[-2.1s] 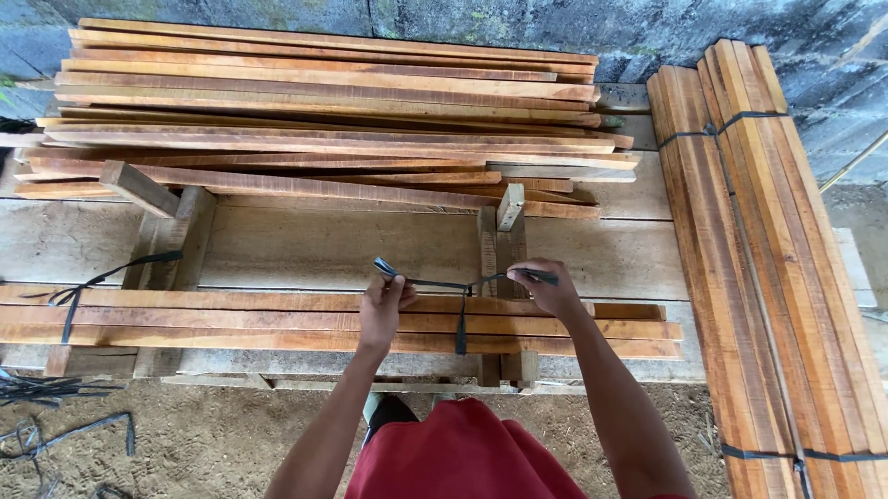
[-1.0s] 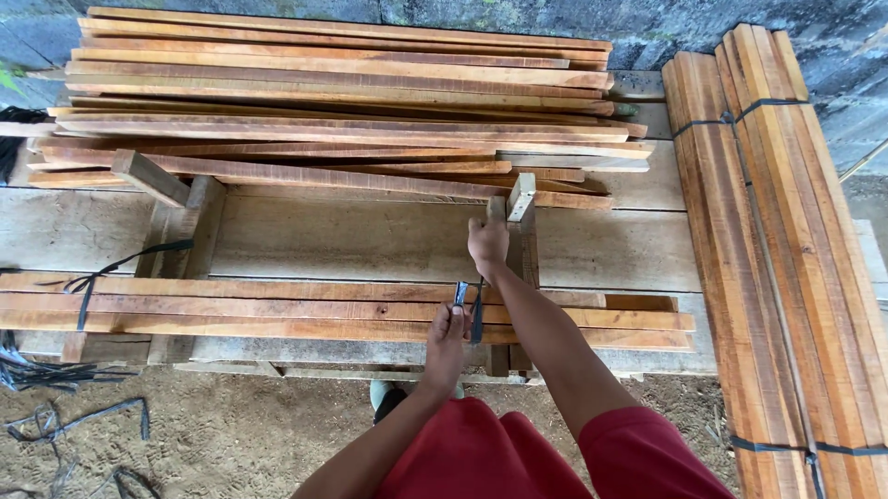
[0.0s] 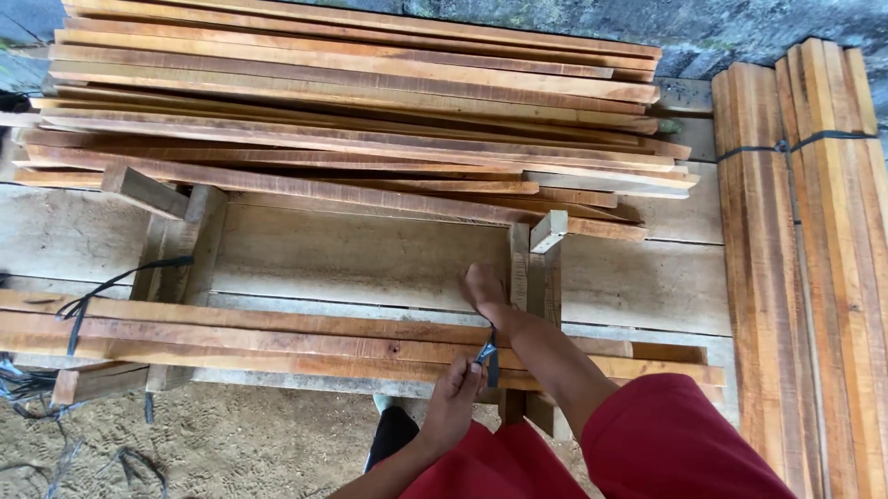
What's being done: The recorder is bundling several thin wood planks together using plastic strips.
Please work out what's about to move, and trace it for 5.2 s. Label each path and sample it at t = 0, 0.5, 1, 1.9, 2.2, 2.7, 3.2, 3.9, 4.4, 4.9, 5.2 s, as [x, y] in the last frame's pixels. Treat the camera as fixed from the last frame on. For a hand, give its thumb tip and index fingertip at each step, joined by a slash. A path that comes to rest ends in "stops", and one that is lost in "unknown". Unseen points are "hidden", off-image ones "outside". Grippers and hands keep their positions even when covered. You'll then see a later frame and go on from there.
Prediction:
black plastic strip: [491, 347] [496, 348] [503, 353] [507, 348] [502, 343] [505, 353] [498, 352] [506, 352] [506, 353] [500, 348] [508, 355]
left hand: [476, 367]/[483, 383] [480, 362]/[490, 372] [488, 388]/[490, 356] [493, 336]/[504, 362] [498, 342]/[499, 367] [505, 352]/[498, 379] [489, 347]/[487, 376] [492, 342]/[499, 369] [497, 364]/[500, 376] [494, 353]/[490, 374] [487, 331]/[493, 357]
right hand: [462, 271]/[473, 289] [473, 266]/[478, 274] [496, 300]/[497, 307] [513, 266]/[508, 279] [489, 273]/[494, 287] [475, 294]/[488, 305] [498, 275]/[507, 298] [504, 281]/[514, 300] [465, 307]/[480, 323] [500, 273]/[501, 295] [536, 329]/[524, 339]

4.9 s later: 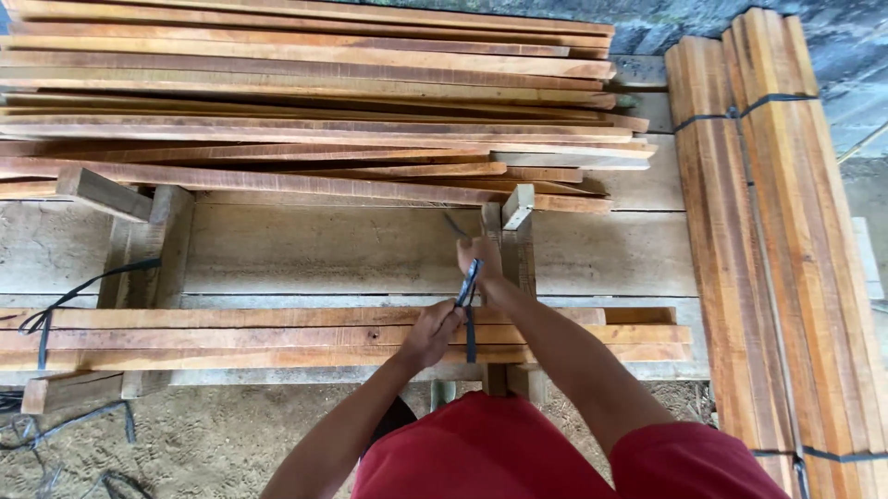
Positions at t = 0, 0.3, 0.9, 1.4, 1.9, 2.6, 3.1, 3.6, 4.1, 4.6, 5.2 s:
left hand: [458, 308]/[456, 329] [451, 287]/[457, 311] [465, 321]/[454, 302] [479, 294]/[465, 313] [477, 298]/[472, 298] [477, 303]/[478, 300] [471, 309]/[473, 303] [470, 309]/[472, 300] [473, 307]/[472, 301] [480, 309]/[474, 302] [478, 315]/[470, 317]
right hand: [465, 241]/[468, 263] [497, 283]/[487, 295] [483, 311]/[472, 310] [497, 303]/[487, 310] [496, 289]/[487, 305] [478, 307]/[489, 282] [480, 310]/[475, 296] [478, 307]/[489, 313] [479, 297]/[483, 301] [482, 296]/[487, 303] [497, 297]/[499, 305]

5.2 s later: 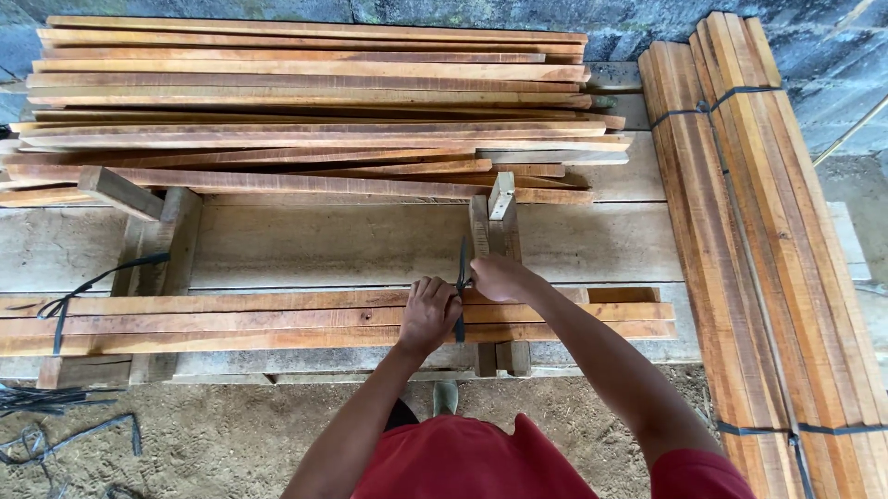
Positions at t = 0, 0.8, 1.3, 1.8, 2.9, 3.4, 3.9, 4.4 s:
bundle of thin wood planks: [291, 320] [291, 320] [291, 320] [307, 319] [313, 319] [313, 313] [319, 284] [319, 282]
black plastic strip: [461, 291] [454, 287] [454, 295] [472, 295] [487, 296] [493, 267] [485, 274] [476, 281]
left hand: [460, 296]/[453, 298] [459, 303]/[453, 318] [451, 307]/[444, 318] [358, 298]/[349, 292] [243, 355]/[227, 295] [232, 338]/[228, 283] [237, 268]/[224, 262] [270, 262]/[264, 265]
right hand: [479, 281]/[481, 289] [444, 254]/[455, 260] [441, 253]/[458, 261] [363, 285]/[374, 288] [420, 316]/[436, 281] [436, 296]/[444, 278] [440, 252]/[454, 272] [383, 268]/[400, 272]

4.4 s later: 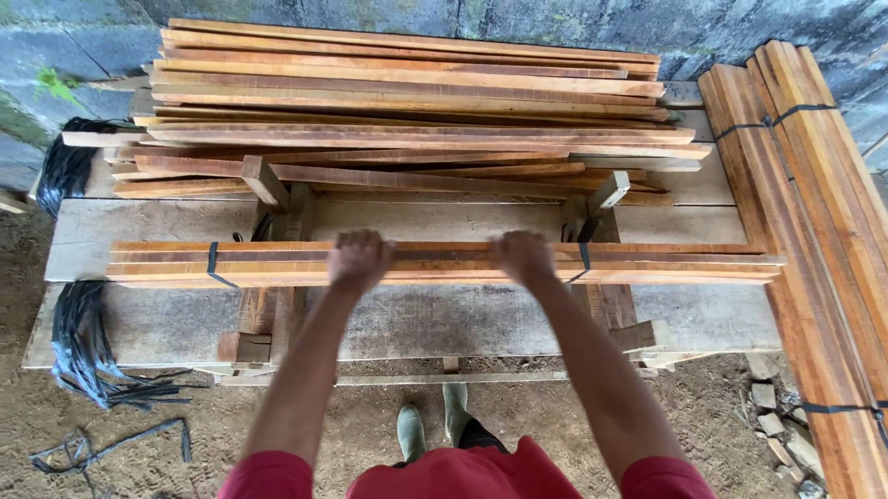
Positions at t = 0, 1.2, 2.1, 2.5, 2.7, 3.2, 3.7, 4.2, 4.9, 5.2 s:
bundle of thin wood planks: [427, 263] [426, 268] [427, 262] [429, 263] [429, 265] [432, 272] [464, 267] [467, 265] [456, 262] [452, 263]
black plastic strip: [584, 258] [585, 261] [586, 258] [581, 257] [577, 256] [572, 268] [593, 229] [592, 230] [594, 226] [590, 253]
left hand: [385, 244]/[375, 247] [409, 290]/[394, 255] [433, 282]/[411, 251] [431, 284]/[408, 251] [427, 286]/[404, 252] [495, 285]/[474, 253] [626, 277]/[596, 241] [618, 278]/[584, 246] [613, 272]/[596, 236] [523, 278]/[507, 237]
right hand: [498, 246]/[506, 252] [492, 290]/[501, 255] [475, 280]/[491, 251] [472, 282]/[490, 251] [476, 281]/[483, 244] [568, 288]/[555, 238] [646, 283]/[650, 249] [647, 279]/[660, 253] [649, 242]/[661, 245] [629, 240]/[642, 217]

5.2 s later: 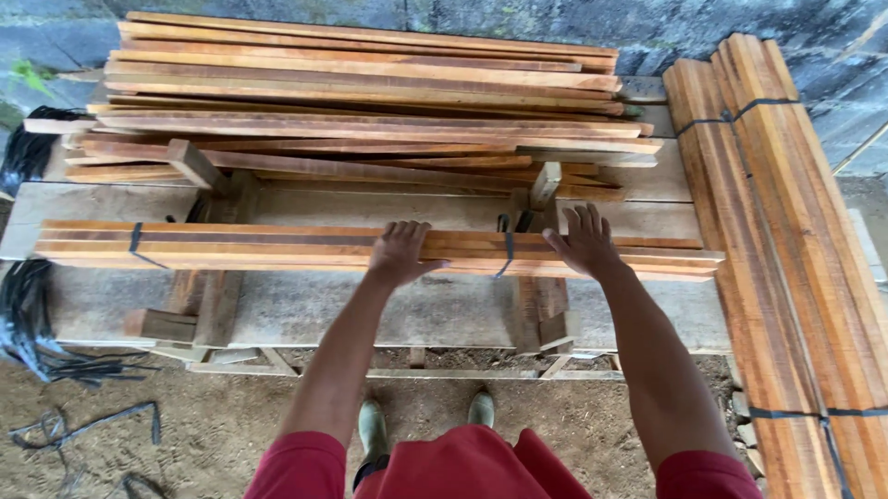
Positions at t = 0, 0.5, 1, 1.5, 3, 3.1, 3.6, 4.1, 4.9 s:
black plastic strip: [508, 245] [508, 252] [508, 252] [505, 249] [460, 250] [456, 249] [452, 257] stops
left hand: [440, 269]/[424, 227] [363, 271]/[340, 239] [366, 273]/[345, 242] [366, 272]/[343, 240] [230, 275]/[210, 237] [228, 274]/[207, 237] [231, 273]/[215, 232] [125, 277]/[125, 230] [129, 271]/[139, 232]
right hand: [548, 234]/[565, 211] [397, 273]/[421, 237] [396, 274]/[423, 244] [395, 274]/[421, 245] [230, 271]/[272, 239] [233, 271]/[276, 240] [237, 272]/[273, 241] [204, 280]/[220, 231] [164, 270]/[171, 228]

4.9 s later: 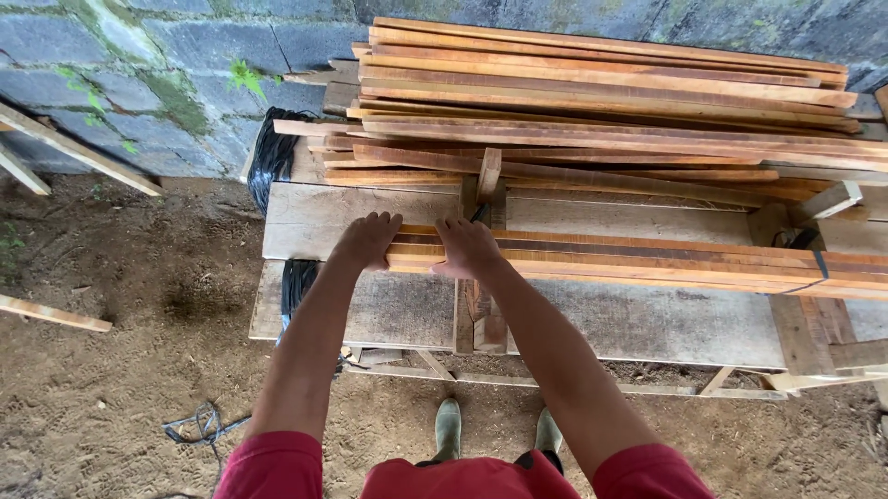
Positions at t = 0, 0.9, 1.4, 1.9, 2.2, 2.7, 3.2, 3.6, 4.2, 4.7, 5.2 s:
bundle of thin wood planks: [659, 262] [642, 263] [620, 259] [621, 260] [621, 262] [621, 265] [633, 284] [638, 276] [630, 258] stops
black plastic strip: [820, 263] [820, 271] [806, 264] [802, 265] [803, 266] [804, 267] [815, 288] [814, 284] [789, 273] stops
left hand: [383, 266]/[393, 228] [500, 288]/[499, 223] [573, 277]/[582, 235] [574, 277]/[578, 237] [574, 279]/[578, 239] [573, 283]/[577, 243] [581, 305]/[580, 259] [585, 295]/[579, 242] [582, 263]/[567, 230] [623, 263]/[622, 235] [578, 287]/[561, 229]
right hand: [435, 266]/[439, 225] [604, 282]/[607, 232] [688, 286]/[692, 245] [682, 284]/[691, 249] [685, 284]/[694, 250] [691, 289]/[698, 252] [707, 311]/[704, 275] [700, 297]/[697, 250] [685, 264]/[695, 231] [637, 262]/[633, 236] [697, 297]/[714, 235]

